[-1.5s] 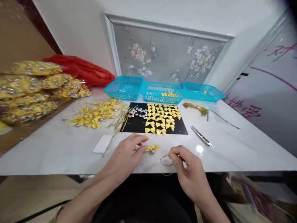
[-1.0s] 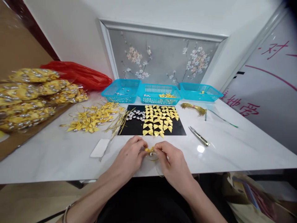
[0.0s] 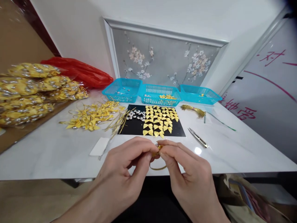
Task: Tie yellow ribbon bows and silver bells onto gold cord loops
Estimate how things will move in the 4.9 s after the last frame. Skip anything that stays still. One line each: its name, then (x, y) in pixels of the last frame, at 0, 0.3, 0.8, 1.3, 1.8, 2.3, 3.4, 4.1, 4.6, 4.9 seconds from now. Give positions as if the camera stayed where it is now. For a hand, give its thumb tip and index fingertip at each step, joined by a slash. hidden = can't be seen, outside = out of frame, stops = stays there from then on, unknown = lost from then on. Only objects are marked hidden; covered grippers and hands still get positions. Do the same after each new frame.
yellow ribbon bow with silver bell: (157, 151) (155, 152) (156, 149) (156, 150) (155, 152) (155, 152) (150, 150) (150, 153) stops
gold cord loop: (158, 164) (160, 165) (157, 160) (156, 159) (156, 164) (154, 162) (147, 160) (147, 160) (147, 160) (144, 161)
left hand: (149, 152)/(161, 155) (153, 156)/(159, 156) (151, 151)/(157, 159) (150, 152)/(153, 161) (148, 154)/(152, 162) (147, 154)/(149, 159) (147, 151)/(142, 154) (148, 153)/(143, 158) (148, 153)/(142, 158) (148, 155)/(140, 159)
right hand: (168, 153)/(157, 158) (168, 153)/(157, 158) (165, 156)/(156, 152) (165, 154)/(157, 157) (166, 156)/(158, 163) (179, 145)/(169, 146) (137, 193)/(122, 210) (164, 167)/(153, 157) (162, 165)/(152, 157) (161, 161)/(151, 162)

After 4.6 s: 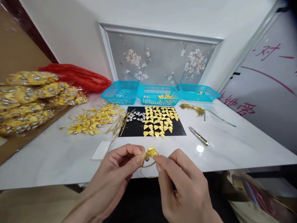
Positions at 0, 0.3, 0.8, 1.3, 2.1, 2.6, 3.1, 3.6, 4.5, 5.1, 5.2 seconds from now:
yellow ribbon bow with silver bell: (151, 153) (149, 154) (149, 153) (150, 157) (151, 160) (152, 160) (151, 159) (151, 159) (151, 158) (151, 155) (151, 155)
gold cord loop: (148, 162) (146, 163) (145, 163) (146, 166) (147, 172) (147, 170) (147, 170) (148, 171) (148, 169) (146, 165) (147, 165)
left hand: (149, 155)/(143, 160) (148, 156)/(142, 161) (150, 161)/(142, 165) (149, 160)/(147, 164) (152, 166)/(150, 168) (151, 163)/(150, 166) (151, 161)/(150, 164) (152, 163)/(151, 164) (152, 159)/(152, 163) (151, 158)/(149, 161) (151, 158)/(149, 161)
right hand: (163, 165)/(153, 158) (162, 162)/(152, 163) (161, 163)/(152, 165) (164, 159)/(154, 163) (160, 164)/(153, 170) (160, 165)/(150, 168) (161, 165)/(151, 167) (161, 165)/(152, 167) (162, 165)/(151, 164) (162, 166)/(150, 162) (162, 166)/(149, 162)

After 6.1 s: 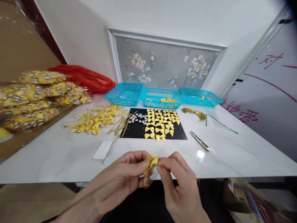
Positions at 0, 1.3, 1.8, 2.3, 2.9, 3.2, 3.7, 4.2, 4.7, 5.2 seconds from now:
yellow ribbon bow with silver bell: (154, 160) (156, 162) (152, 161) (151, 160) (148, 158) (148, 157) (148, 158) (150, 157) (144, 154) (146, 156)
gold cord loop: (149, 170) (151, 170) (151, 167) (151, 167) (147, 167) stops
left hand: (155, 163)/(154, 166) (155, 156)/(150, 167) (150, 162)/(148, 171) (146, 162)/(151, 168) (145, 163)/(145, 170) (147, 157)/(145, 168) (149, 159)/(146, 169) (147, 160)/(147, 169) (138, 160)/(145, 167) (140, 164)/(149, 170)
right hand: (163, 167)/(153, 170) (163, 160)/(159, 163) (162, 163)/(154, 166) (161, 161)/(152, 163) (158, 168)/(145, 164) (154, 165)/(146, 166) (156, 162)/(147, 166) (152, 167)/(145, 170) (149, 159)/(150, 173) (146, 161)/(152, 175)

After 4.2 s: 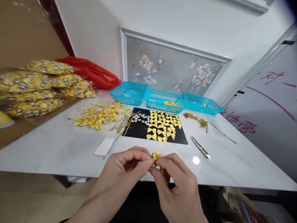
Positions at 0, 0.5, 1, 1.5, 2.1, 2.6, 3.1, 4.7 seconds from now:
yellow ribbon bow with silver bell: (156, 156) (152, 153) (153, 155) (156, 161) (153, 161) (145, 149) (150, 158) (155, 159)
gold cord loop: (154, 163) (154, 162) (155, 164) (155, 171) (152, 171) (146, 157) (149, 166) (154, 171)
left hand: (154, 159)/(154, 168) (145, 159)/(152, 165) (146, 162)/(155, 169) (151, 163)/(151, 173) (152, 160)/(150, 171) (140, 153)/(144, 160) (143, 158)/(148, 167) (155, 160)/(152, 162)
right hand: (158, 167)/(151, 169) (157, 158)/(156, 172) (155, 160)/(159, 174) (171, 173)/(163, 176) (165, 159)/(157, 167) (182, 180)/(176, 190) unknown

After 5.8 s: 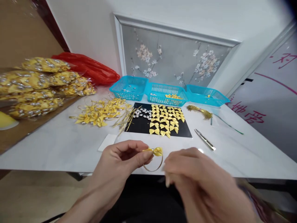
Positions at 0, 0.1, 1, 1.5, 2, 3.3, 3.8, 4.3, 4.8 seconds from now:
yellow ribbon bow with silver bell: (156, 152) (156, 153) (156, 150) (157, 158) (160, 157) (159, 150) stops
gold cord loop: (153, 162) (150, 166) (155, 160) (157, 168) (159, 167) (158, 158) (158, 158) (155, 158) (154, 160)
left hand: (153, 152)/(149, 152) (154, 151)/(150, 152) (153, 150)/(152, 151) (151, 155)/(157, 157) (159, 157)/(160, 160) (155, 150)/(155, 152) (156, 151)/(156, 153) (157, 150)/(155, 155) (157, 151)/(154, 158)
right hand: (169, 167)/(158, 177) (166, 165)/(153, 169) (164, 163)/(152, 160) (168, 153)/(160, 159) (168, 152)/(159, 156) (167, 163)/(157, 160) (167, 163)/(157, 162) (169, 158)/(158, 157) (166, 159)/(156, 162)

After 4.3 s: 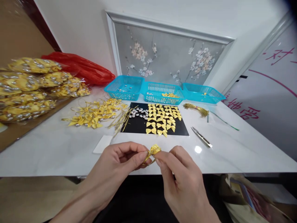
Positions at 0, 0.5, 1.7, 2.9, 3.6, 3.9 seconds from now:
yellow ribbon bow with silver bell: (154, 151) (154, 151) (156, 158) (150, 154) (145, 143) (150, 148)
gold cord loop: (150, 159) (149, 161) (156, 165) (148, 161) (146, 148) (150, 156)
left hand: (152, 151)/(150, 156) (152, 152)/(149, 160) (149, 171)/(152, 170) (151, 153)/(154, 158) (140, 147)/(144, 153) (145, 152)/(146, 155)
right hand: (165, 159)/(153, 158) (161, 160)/(151, 164) (160, 161)/(149, 166) (156, 155)/(150, 156) unknown

